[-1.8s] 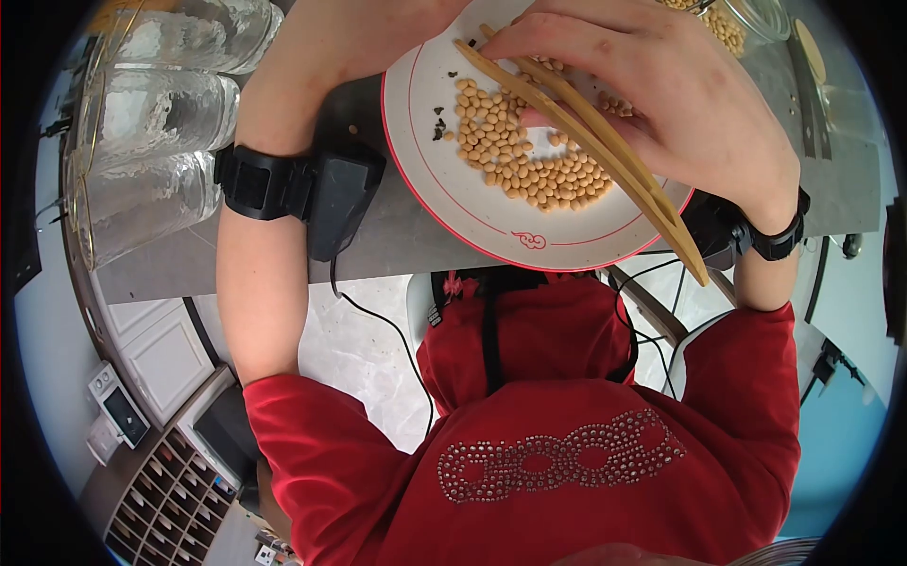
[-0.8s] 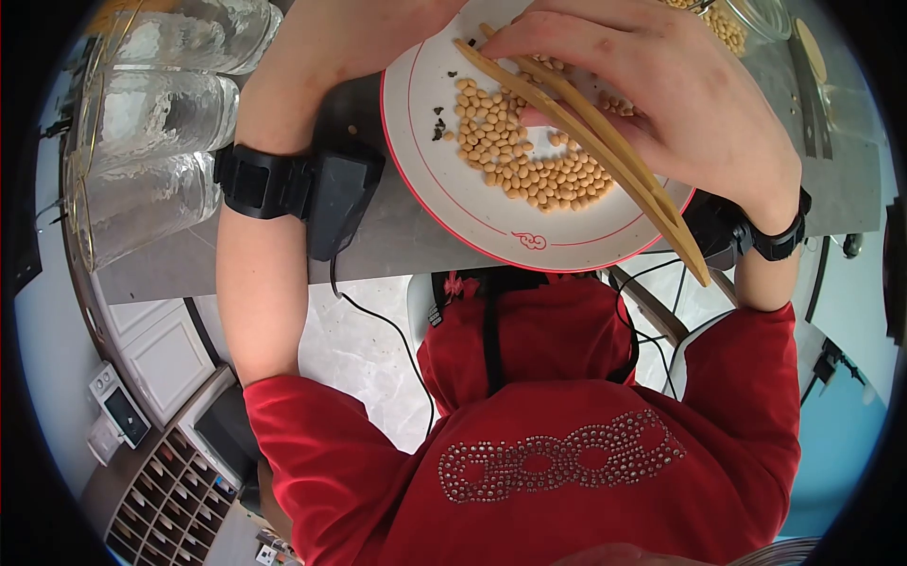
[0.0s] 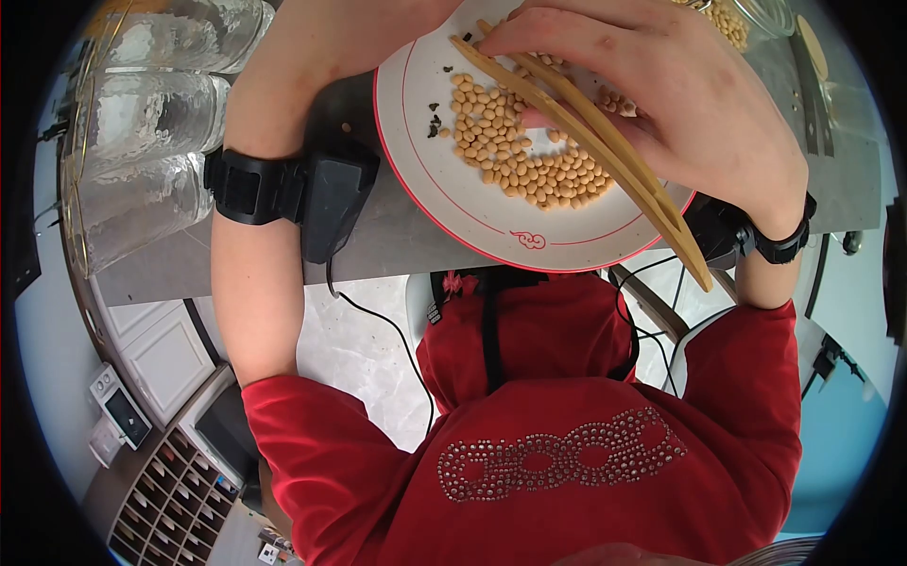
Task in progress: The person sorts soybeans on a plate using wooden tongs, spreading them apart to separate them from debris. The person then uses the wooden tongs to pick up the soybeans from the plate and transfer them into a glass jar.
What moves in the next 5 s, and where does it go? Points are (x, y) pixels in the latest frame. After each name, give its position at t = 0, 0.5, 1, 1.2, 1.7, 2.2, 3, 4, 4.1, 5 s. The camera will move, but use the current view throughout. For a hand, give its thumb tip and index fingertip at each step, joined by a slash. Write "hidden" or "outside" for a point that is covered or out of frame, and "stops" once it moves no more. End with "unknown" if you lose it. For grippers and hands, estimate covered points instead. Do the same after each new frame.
right hand: (563, 116)/(522, 41) (562, 115)/(523, 47) (565, 110)/(527, 48) (564, 112)/(523, 44) (563, 102)/(524, 37) (561, 104)/(520, 38) (561, 105)/(516, 37) (559, 100)/(508, 28) stops

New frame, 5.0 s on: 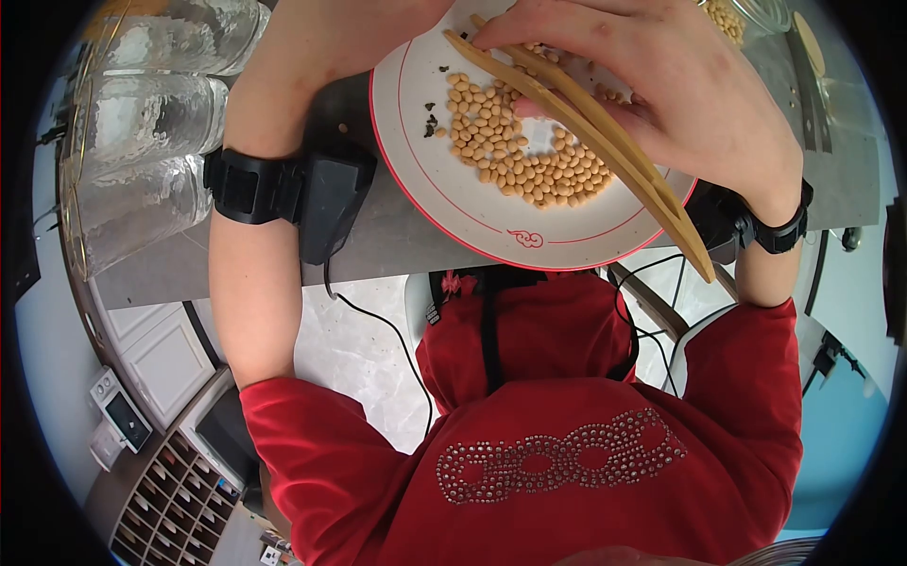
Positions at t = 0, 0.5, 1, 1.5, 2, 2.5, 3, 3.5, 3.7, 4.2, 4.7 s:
right hand: (561, 97)/(509, 24) (561, 96)/(505, 24) (559, 96)/(508, 26) (558, 101)/(509, 28) (556, 101)/(513, 30) (555, 101)/(512, 29) (554, 108)/(510, 36) (553, 118)/(512, 44) (555, 121)/(511, 47) (555, 111)/(510, 46) (555, 125)/(506, 48)

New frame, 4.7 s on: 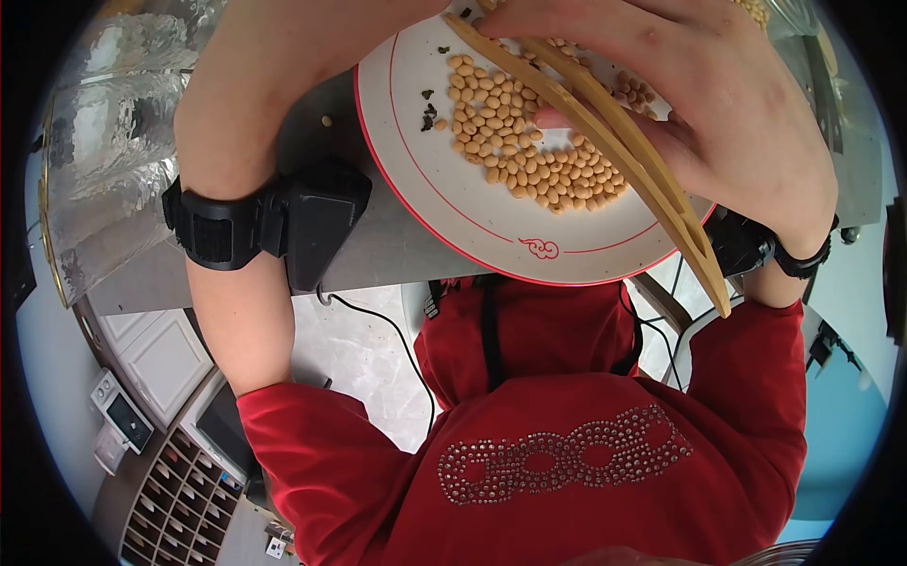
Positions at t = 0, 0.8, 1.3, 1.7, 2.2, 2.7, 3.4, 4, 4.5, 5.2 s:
wooden tongs: (611, 129) (611, 132) (611, 136) (605, 142) (603, 156) (610, 147) (639, 124) (621, 128) (646, 98) (651, 101)
right hand: (577, 117)/(524, 22) (577, 121)/(527, 28) (578, 122)/(526, 27) (568, 113)/(520, 36) (565, 109)/(525, 41) (576, 109)/(527, 43) (586, 93)/(535, 1) (562, 91)/(510, 19) (568, 58)/(525, 1) (577, 55)/(532, 8)

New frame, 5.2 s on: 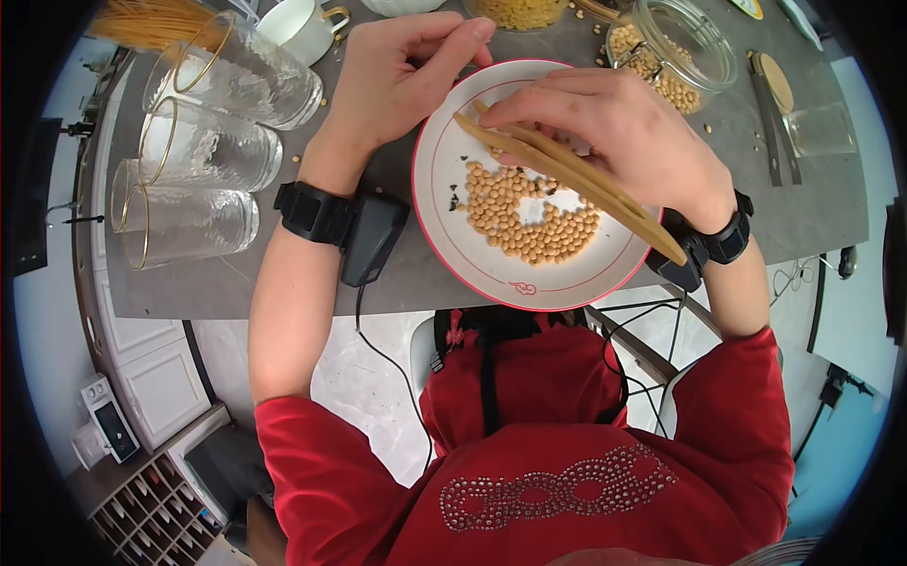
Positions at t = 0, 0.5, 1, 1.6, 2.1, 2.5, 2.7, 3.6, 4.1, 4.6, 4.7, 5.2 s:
wooden tongs: (577, 170) (571, 165) (575, 158) (578, 154) stops

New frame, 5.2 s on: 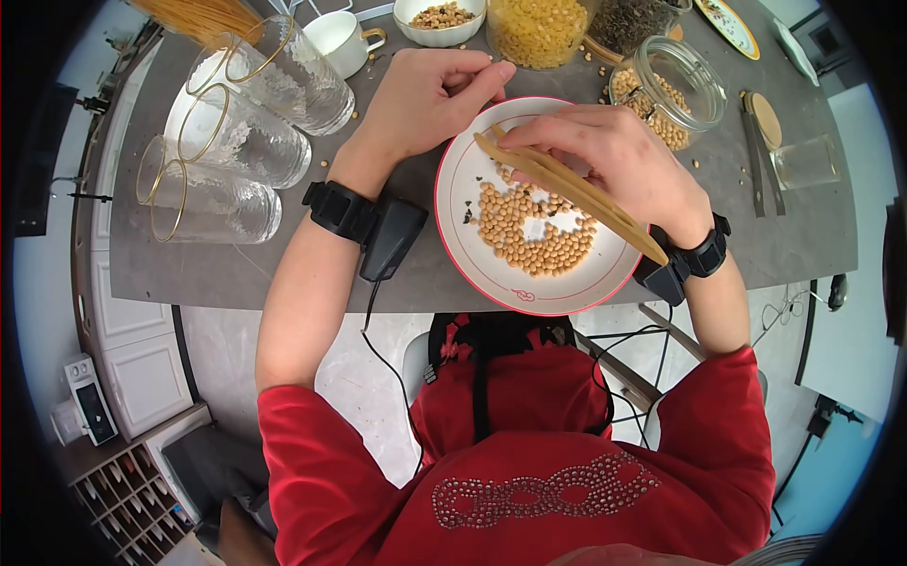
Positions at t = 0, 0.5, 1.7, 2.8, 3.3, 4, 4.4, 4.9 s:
wooden tongs: (577, 183) (574, 184) (572, 187) (567, 200) stops
left hand: (504, 75)/(489, 94) (501, 86)/(484, 96) (510, 102)/(486, 109) (507, 119)/(500, 112) stops
right hand: (537, 177)/(519, 146) (537, 177)/(516, 145) (527, 181)/(508, 147) (514, 187)/(500, 151) stops

